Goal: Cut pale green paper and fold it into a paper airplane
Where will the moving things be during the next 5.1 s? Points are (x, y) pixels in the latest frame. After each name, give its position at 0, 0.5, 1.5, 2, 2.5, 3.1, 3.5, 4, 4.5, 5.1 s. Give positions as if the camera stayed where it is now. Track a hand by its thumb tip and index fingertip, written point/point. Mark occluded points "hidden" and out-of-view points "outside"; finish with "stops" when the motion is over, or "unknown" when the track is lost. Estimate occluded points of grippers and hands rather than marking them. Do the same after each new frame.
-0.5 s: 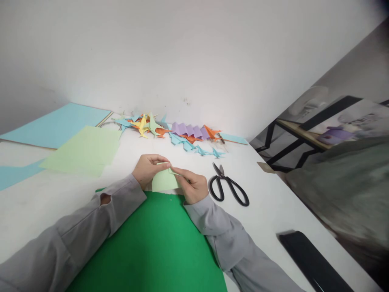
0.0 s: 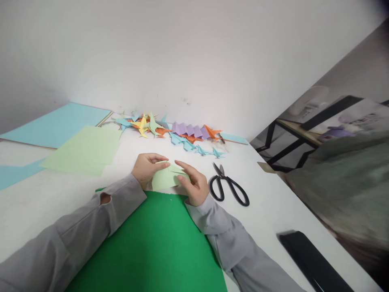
left hand: (173, 165)/(168, 161) (175, 169)/(172, 166) (173, 168)/(172, 171) (174, 160)/(170, 172) (173, 167)/(171, 171) (171, 161)/(167, 164) (171, 164)/(169, 167) (175, 171)/(172, 167) (174, 172)/(171, 164) (174, 170)/(170, 161)
right hand: (177, 174)/(173, 164) (174, 170)/(172, 176) (172, 172)/(173, 177) (173, 171)/(174, 178) (172, 171)/(174, 179) (178, 177)/(172, 174) (177, 173)/(172, 173) (173, 171)/(174, 176) (170, 171)/(175, 179) (171, 170)/(171, 175)

